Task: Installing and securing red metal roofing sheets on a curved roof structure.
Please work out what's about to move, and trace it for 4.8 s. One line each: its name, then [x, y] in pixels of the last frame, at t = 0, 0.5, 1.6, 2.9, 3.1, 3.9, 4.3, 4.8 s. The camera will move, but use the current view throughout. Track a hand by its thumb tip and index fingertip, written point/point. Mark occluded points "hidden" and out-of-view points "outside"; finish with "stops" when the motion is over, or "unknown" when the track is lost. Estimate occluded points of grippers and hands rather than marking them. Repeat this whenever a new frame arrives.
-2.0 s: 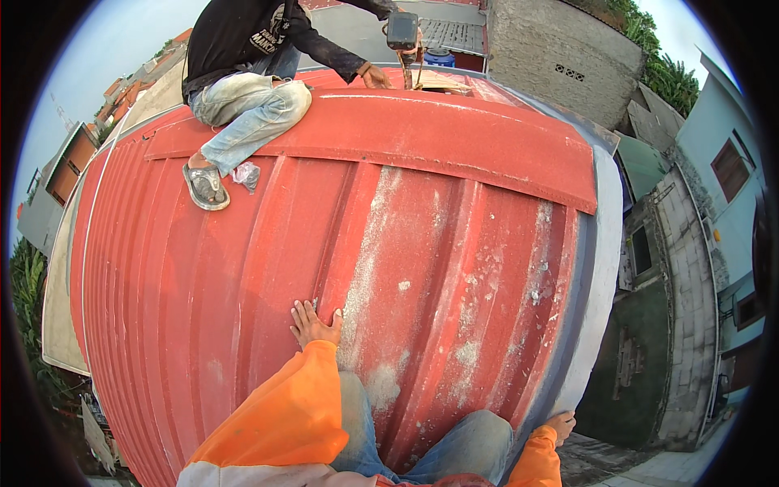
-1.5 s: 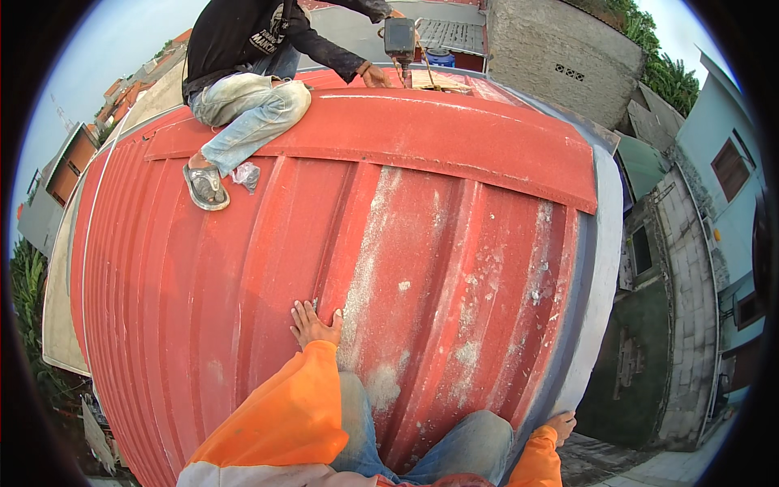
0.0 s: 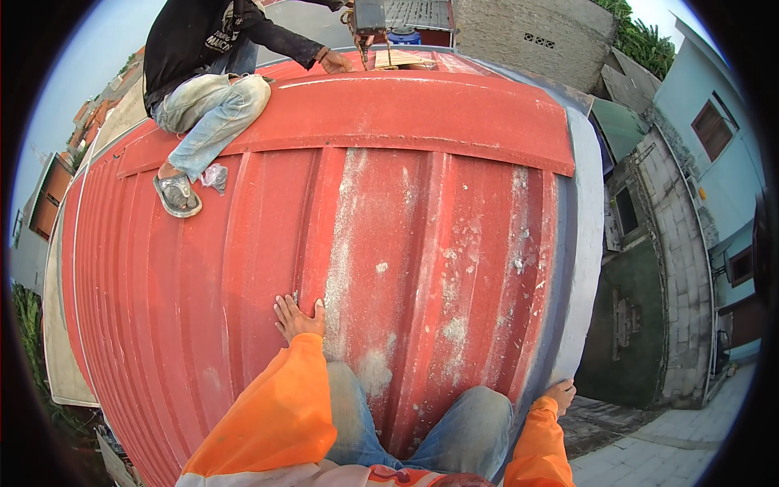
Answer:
right hand: [573, 376]/[571, 382] [573, 378]/[570, 384] [578, 244]/[586, 238] [352, 63]/[391, 65] [362, 65]/[392, 62] [407, 83]/[417, 75] [439, 124]/[442, 110] [496, 289]/[490, 253]

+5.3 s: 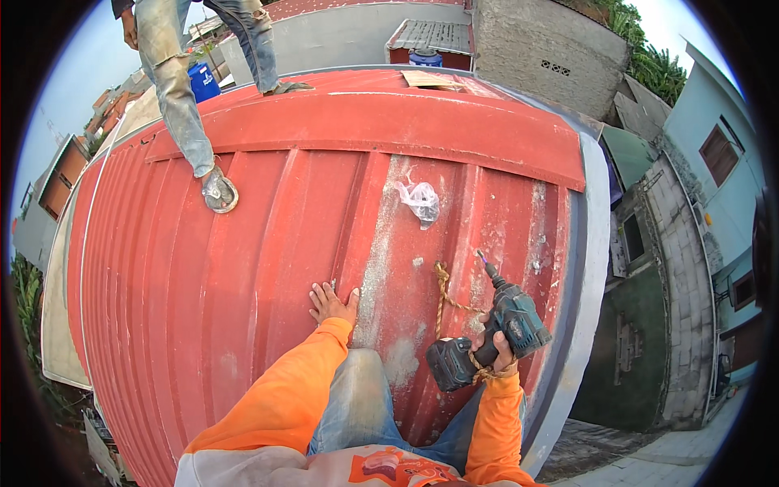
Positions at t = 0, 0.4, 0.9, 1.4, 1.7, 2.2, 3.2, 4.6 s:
roofing screw: hidden hidden hidden hidden hidden [425, 260] [441, 265] [452, 261]
left hand: [355, 288]/[321, 280] [420, 185]/[419, 176] [401, 203]/[398, 204] [397, 208]/[389, 204] [388, 204]/[383, 205] [418, 238]/[424, 236] [436, 255]/[441, 257] [375, 281]/[343, 260]
right hand: [499, 329]/[493, 309] [515, 332]/[502, 312] [516, 332]/[505, 311] [515, 330]/[502, 312] [513, 331]/[501, 311] [509, 336]/[493, 312] [492, 340]/[480, 320] [494, 327]/[484, 310]

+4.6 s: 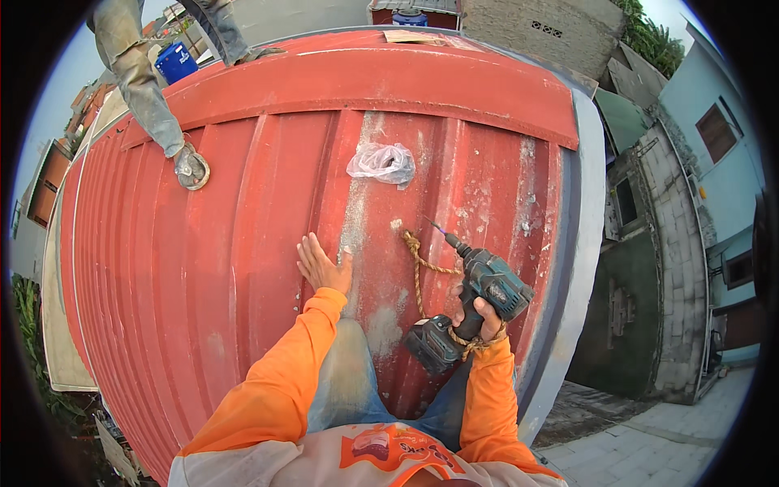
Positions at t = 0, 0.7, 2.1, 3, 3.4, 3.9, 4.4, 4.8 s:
roofing screw: [430, 222] [448, 107] [443, 109] stops
left hand: [350, 246]/[316, 226] [342, 268]/[324, 241] stops
right hand: [478, 294]/[466, 275] [490, 118]/[495, 127] [470, 106]/[483, 114] [468, 103]/[483, 109] [465, 98]/[480, 107] [467, 97]/[484, 105] [465, 97]/[481, 104] [459, 100]/[476, 105]

